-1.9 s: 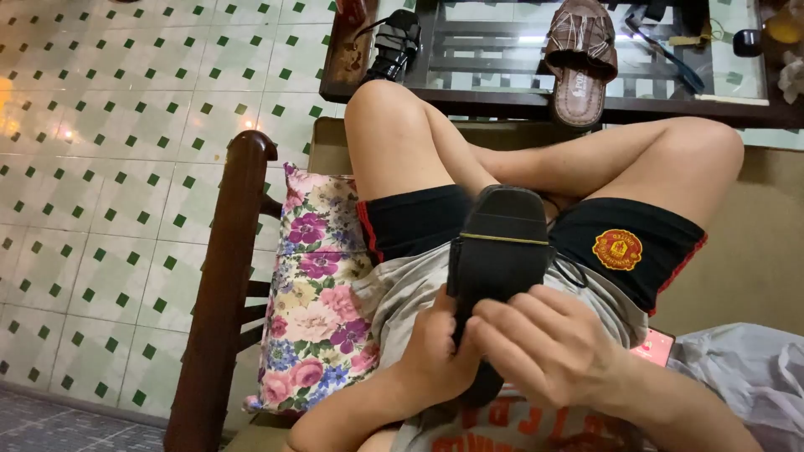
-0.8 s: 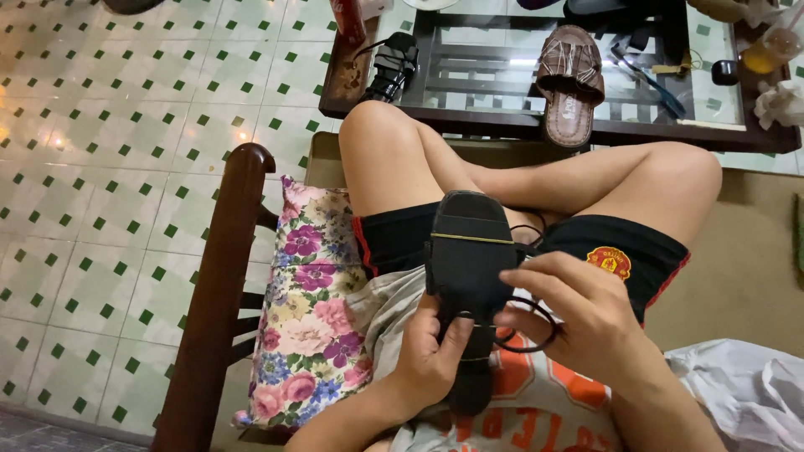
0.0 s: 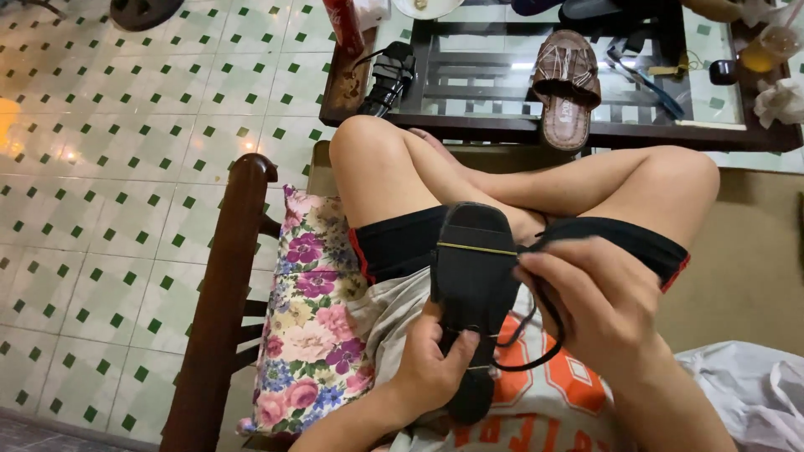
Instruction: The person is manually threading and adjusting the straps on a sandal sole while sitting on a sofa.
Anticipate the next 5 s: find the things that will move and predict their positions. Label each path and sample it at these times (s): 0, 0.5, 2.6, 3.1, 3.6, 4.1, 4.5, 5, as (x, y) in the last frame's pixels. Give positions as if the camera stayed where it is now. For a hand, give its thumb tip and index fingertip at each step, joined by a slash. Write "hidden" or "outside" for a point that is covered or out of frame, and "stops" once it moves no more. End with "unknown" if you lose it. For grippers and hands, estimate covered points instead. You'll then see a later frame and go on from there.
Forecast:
thin black strap cord: (548, 314) (529, 358) (525, 366) (606, 205) (572, 238) (530, 278) stops
left hand: (472, 327)/(465, 315) (463, 316)/(475, 281) (475, 311)/(473, 303) (478, 316)/(474, 286) (487, 345)/(480, 306) (474, 327)/(469, 299) (463, 330)/(468, 318) (468, 331)/(471, 317)
right hand: (523, 277)/(528, 261) (496, 331)/(484, 313) (519, 306)/(499, 315) (677, 222)/(654, 202) (508, 309)/(488, 305) (487, 321)/(486, 316) (483, 347)/(484, 341) (488, 348)/(481, 329)

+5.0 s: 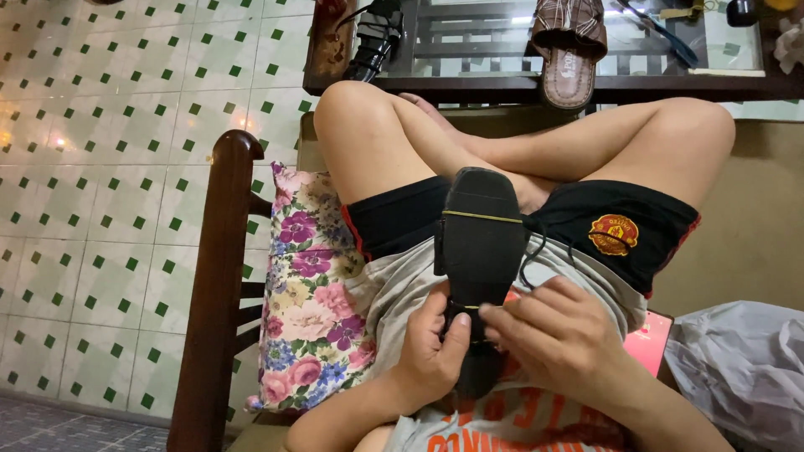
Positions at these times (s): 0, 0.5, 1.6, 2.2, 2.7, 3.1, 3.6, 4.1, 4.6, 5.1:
thin black strap cord: (533, 259) (534, 255) (569, 250) (576, 251) (576, 251) (557, 254) (560, 246) (567, 244) (506, 286) (531, 336)
left hand: (466, 315)/(469, 300) (468, 322)/(468, 276) (482, 313)/(477, 286) (484, 320)/(473, 304) (484, 315)/(472, 298) (480, 304)/(471, 282) (471, 296)/(465, 274) (484, 305)/(476, 279) (473, 304)/(469, 279) (480, 304)/(472, 282)
right hand: (486, 335)/(479, 315) (487, 296)/(494, 307) (497, 322)/(475, 306) (489, 311)/(505, 316) (489, 325)/(479, 316) (471, 331)/(473, 299) (492, 290)/(491, 274) (503, 287)/(508, 279) (495, 308)/(511, 266) (529, 266)/(563, 236)

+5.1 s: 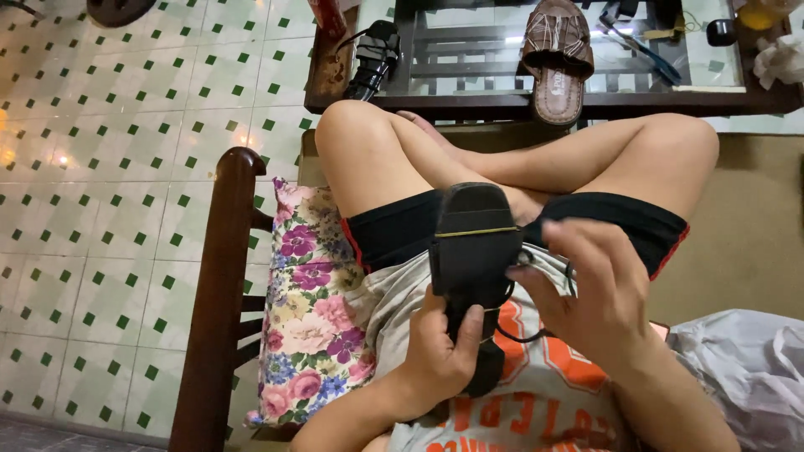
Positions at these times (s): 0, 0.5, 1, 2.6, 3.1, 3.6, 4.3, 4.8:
thin black strap cord: (523, 336) (503, 289) (523, 272) (589, 242) (508, 315) (563, 259) (542, 211) (546, 269)
right hand: (520, 271)/(551, 241) (509, 290)/(510, 291) (519, 281)/(528, 251) (771, 89)/(770, 87) (514, 289)/(500, 290) (716, 185)/(701, 180) (509, 302)/(489, 291) (506, 342)/(486, 334)

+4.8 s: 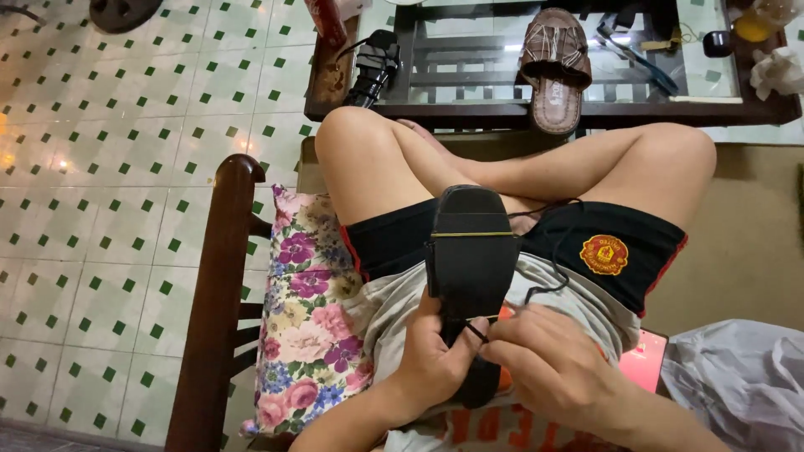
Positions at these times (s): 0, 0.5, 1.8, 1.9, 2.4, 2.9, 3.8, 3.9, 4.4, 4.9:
black sandal sole with rubber bands: (472, 286) (472, 281) (470, 278) (473, 279) (473, 286) (480, 292) (502, 297) (500, 293) (480, 288) (470, 290)
thin black strap cord: (548, 279) (549, 275) (552, 264) (551, 265) (556, 267) (551, 224) (567, 218) (567, 216) (556, 250) (556, 250)
left hand: (481, 319)/(474, 287) (473, 319)/(471, 285) (473, 327)/(467, 301) (473, 327)/(468, 304) (477, 319)/(470, 287) (483, 326)/(472, 306) (497, 340)/(486, 308) (493, 337)/(484, 307) (487, 327)/(477, 290) (481, 323)/(465, 292)
right hand: (507, 352)/(487, 343) (502, 381)/(485, 360) (490, 320)/(483, 307) (486, 310)/(488, 308) (483, 334)/(485, 332) (488, 333)/(476, 325) (518, 331)/(528, 341) (521, 325)/(529, 337) (495, 321)/(500, 333) (473, 324)/(487, 318)

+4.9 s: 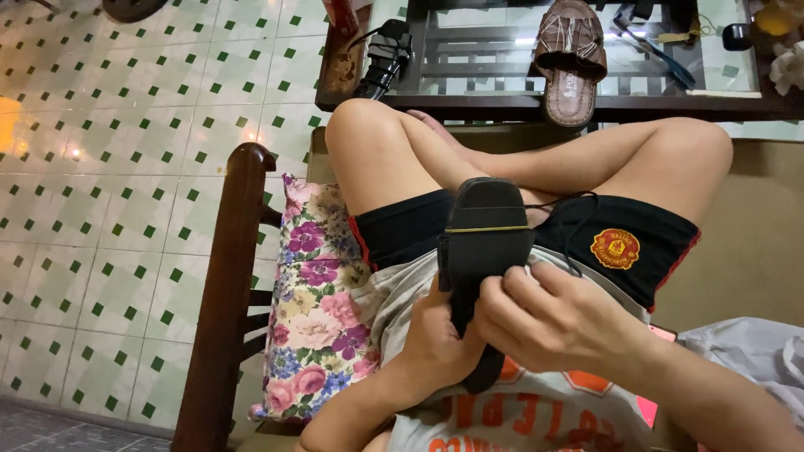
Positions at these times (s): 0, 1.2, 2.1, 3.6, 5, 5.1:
black sandal sole with rubber bands: (481, 276) (477, 277) (475, 267) (463, 269) stops
thin black strap cord: (569, 236) (511, 318) (525, 317) (515, 259) (513, 256) (520, 267)
left hand: (491, 309)/(475, 278) (475, 308)/(468, 272) (476, 294)/(468, 283) (472, 291)/(449, 303) (476, 292)/(465, 281) (475, 296)/(462, 300)
right hand: (484, 308)/(498, 304) (545, 326)/(518, 330) (579, 350)/(585, 360) (541, 231)/(566, 257) (508, 266)/(526, 287) (558, 222)/(577, 254)

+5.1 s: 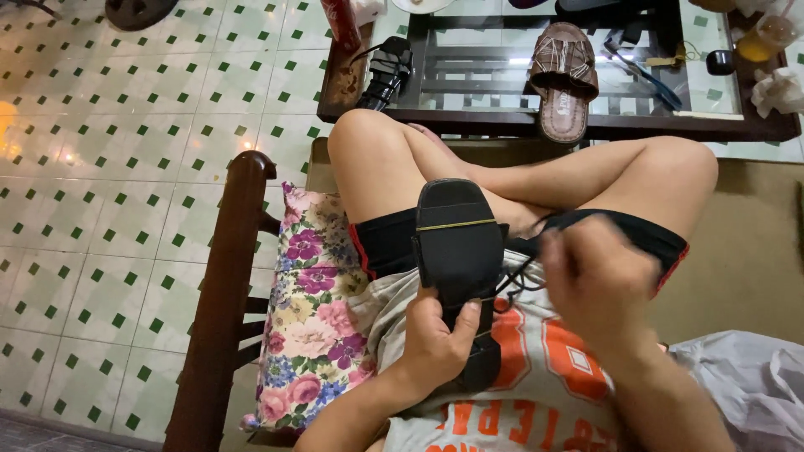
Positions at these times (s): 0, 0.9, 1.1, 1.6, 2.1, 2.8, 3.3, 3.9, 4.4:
black sandal sole with rubber bands: (462, 279) (455, 283) (462, 283) (462, 280) (465, 281) (472, 276) (477, 276) (471, 279) (478, 287)
thin black strap cord: (518, 274) (523, 272) (524, 271) (540, 241) (534, 273) (536, 265) (538, 266) (537, 263) (541, 259)
left hand: (474, 302)/(460, 306) (467, 305)/(447, 310) (474, 308)/(465, 292) (476, 316)/(465, 296) (474, 316)/(466, 283) (469, 316)/(471, 286) (475, 323)/(476, 287) (481, 312)/(472, 284) (489, 315)/(479, 290)

